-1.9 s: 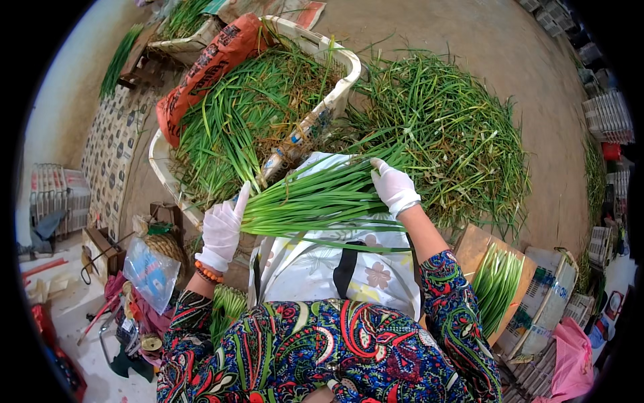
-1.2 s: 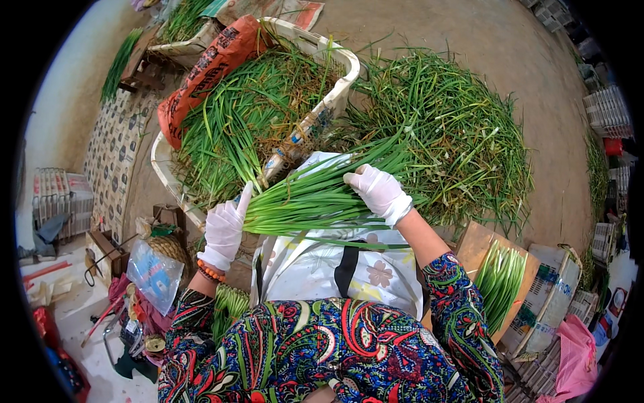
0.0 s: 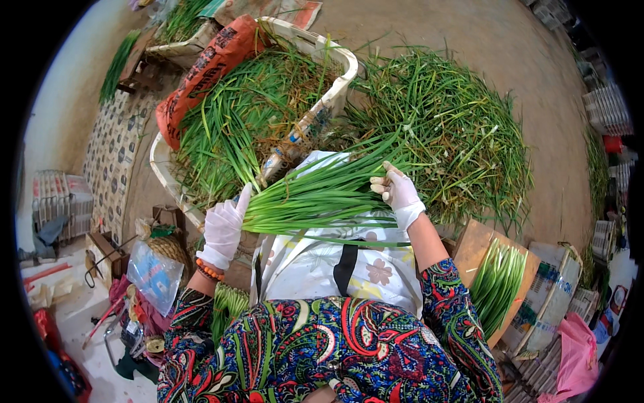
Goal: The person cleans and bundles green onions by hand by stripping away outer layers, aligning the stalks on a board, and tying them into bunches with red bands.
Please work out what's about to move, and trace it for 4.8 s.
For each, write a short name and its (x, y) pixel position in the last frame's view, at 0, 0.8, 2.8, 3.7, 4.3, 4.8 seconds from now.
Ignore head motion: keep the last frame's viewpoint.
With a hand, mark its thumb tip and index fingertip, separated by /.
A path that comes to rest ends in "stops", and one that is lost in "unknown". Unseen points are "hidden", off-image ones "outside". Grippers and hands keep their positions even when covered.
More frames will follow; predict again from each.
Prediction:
large bunch of green onions: (307, 199) (309, 200) (320, 196) (327, 191) (410, 170) (410, 176)
left hand: (228, 210)/(247, 184) (232, 210)/(252, 186) (252, 204)/(273, 169) (280, 197)/(279, 164) (311, 127)/(316, 86) (426, 130)/(433, 129)
right hand: (388, 171)/(382, 162) (383, 162)/(372, 171) (412, 116)/(432, 80) (353, 191)/(333, 164) (400, 192)/(393, 173) (436, 189)/(418, 143)

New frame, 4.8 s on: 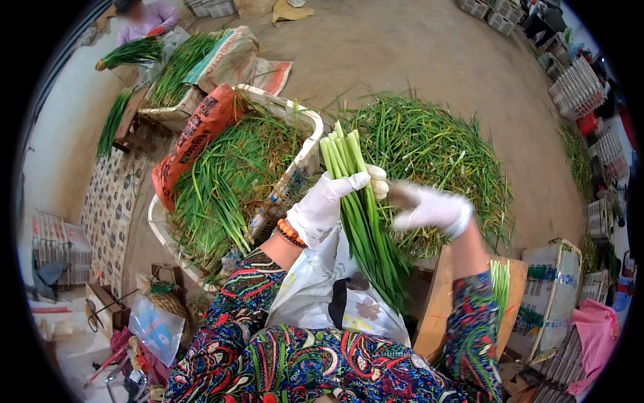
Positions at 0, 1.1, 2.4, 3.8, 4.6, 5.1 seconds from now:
large bunch of green onions: (362, 217) (500, 274) (480, 307) (476, 319) (480, 316) (485, 315)
left hand: (366, 176)/(378, 173) (382, 125)/(390, 111) (463, 307)/(484, 311) (445, 307)/(463, 304) (449, 305)/(464, 301) (459, 291)/(489, 280)
right hand: (387, 222)/(370, 187) (490, 315)/(509, 288) (460, 318)/(466, 302) (478, 324)/(495, 301) (473, 320)/(480, 301) (462, 320)/(467, 307)

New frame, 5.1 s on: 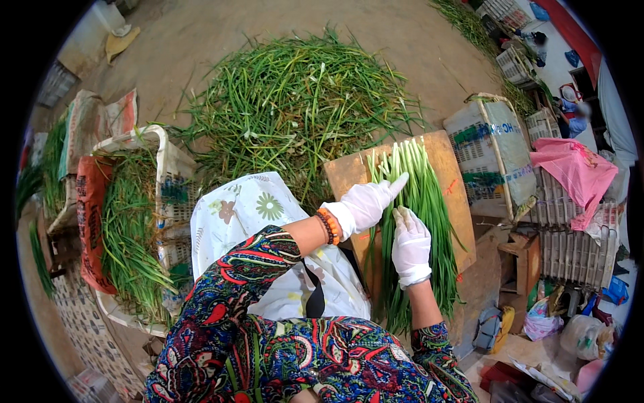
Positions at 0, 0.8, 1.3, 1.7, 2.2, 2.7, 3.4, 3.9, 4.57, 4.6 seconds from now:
large bunch of green onions: (413, 217) (317, 219) stops
small bunch of green onions: hidden (131, 284) (118, 272) (120, 283) (123, 271) (117, 276) (121, 271) (120, 267) (117, 270) (116, 274)
left hand: (375, 201)/(403, 173) (186, 270)/(190, 260) (167, 303)/(174, 301) (146, 274)/(155, 260) (156, 260)/(160, 257) (134, 261)/(140, 251) (150, 248)/(160, 239) (147, 243)/(156, 235) (142, 256)/(149, 248) (143, 256)/(153, 248)
right hand: (399, 228)/(395, 212) (209, 251)/(194, 249) (151, 261)/(164, 267) (177, 280)/(190, 282) (169, 256)/(178, 258) (189, 169)/(197, 180) (166, 238)/(168, 242) (182, 195)/(186, 204) (179, 255)/(183, 255) (176, 266)/(182, 266)

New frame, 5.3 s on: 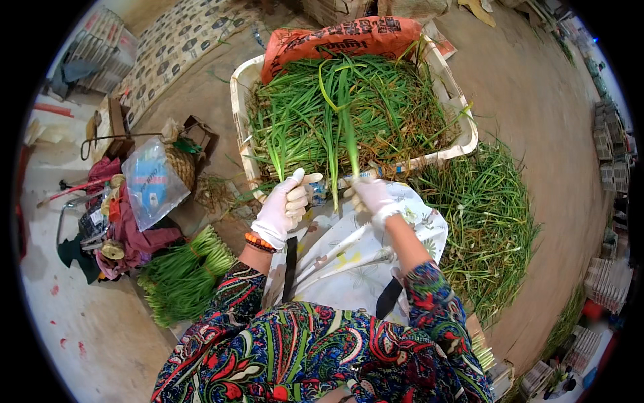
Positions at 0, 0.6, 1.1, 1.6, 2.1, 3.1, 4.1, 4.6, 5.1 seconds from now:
small bunch of green onions: (278, 156) (344, 168) (270, 152) (326, 163) (309, 145) (347, 150) (336, 139) (311, 159) (295, 163)
left hand: (299, 172)/(322, 176) (350, 186)/(362, 196) (289, 167)/(309, 168) (339, 174)/(342, 183) (311, 138)/(324, 142) (359, 168)/(366, 171) (352, 150)/(363, 153) (332, 177)/(344, 179) (314, 180)/(331, 184)
right hand: (357, 177)/(353, 192) (348, 227)/(359, 230) (335, 202)/(336, 213) (339, 212)/(338, 222) (459, 206)/(444, 203) (377, 184)/(366, 187) (431, 217)/(441, 202) (361, 195)/(359, 201) (360, 186)/(363, 198)

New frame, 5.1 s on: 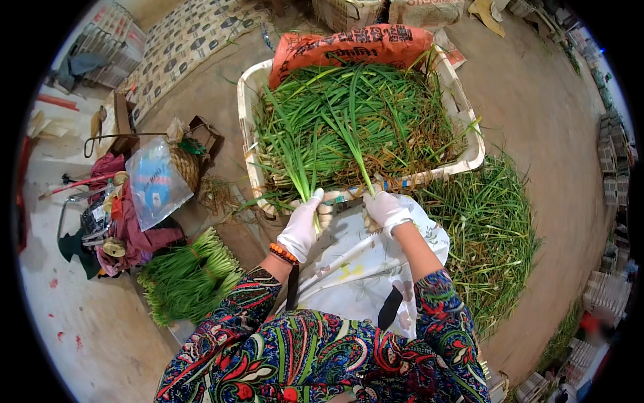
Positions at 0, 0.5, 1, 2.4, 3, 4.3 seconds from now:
small bunch of green onions: (300, 173) (334, 177) (368, 193) (452, 192) (480, 340) hidden
left hand: (318, 191)/(335, 196) (339, 219)/(349, 224) (357, 228)/(364, 232) (391, 218)/(383, 228) (472, 270)/(462, 269) (438, 375)/(449, 394)
right hand: (364, 198)/(367, 209) (341, 257)/(343, 253) (404, 196)/(394, 209) (425, 237)/(427, 211) (477, 381)/(492, 373) (429, 384)/(446, 399)

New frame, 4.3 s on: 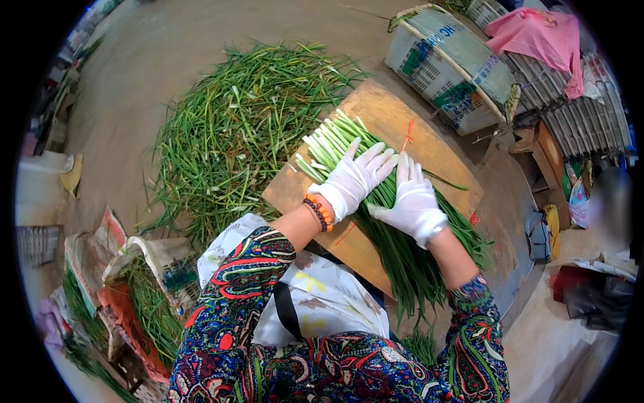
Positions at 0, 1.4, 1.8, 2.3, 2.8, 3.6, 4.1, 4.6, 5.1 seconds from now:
large bunch of green onions: (387, 207) (387, 207) (387, 207) (387, 207) (387, 207) (387, 207) (356, 220) (360, 223) (357, 229)
red band: (410, 131) (376, 148) (377, 141) (381, 149) (382, 155) (389, 145) (361, 156) (362, 156) (355, 160)
left hand: (364, 189)/(395, 158) (360, 184)/(383, 163) (359, 182)/(384, 160) (358, 187)/(376, 158) (319, 212)/(331, 206) (335, 233)/(355, 219) (330, 258)/(347, 243) (338, 250)/(339, 245) (321, 239)/(328, 235)
right hand: (377, 207)/(406, 156) (384, 151)/(378, 148) (383, 149)/(378, 143) (382, 157)/(383, 153) (382, 160)/(381, 153) (385, 151)/(387, 150) (360, 166)/(363, 165) (362, 163)/(362, 158) (360, 164)/(357, 157)

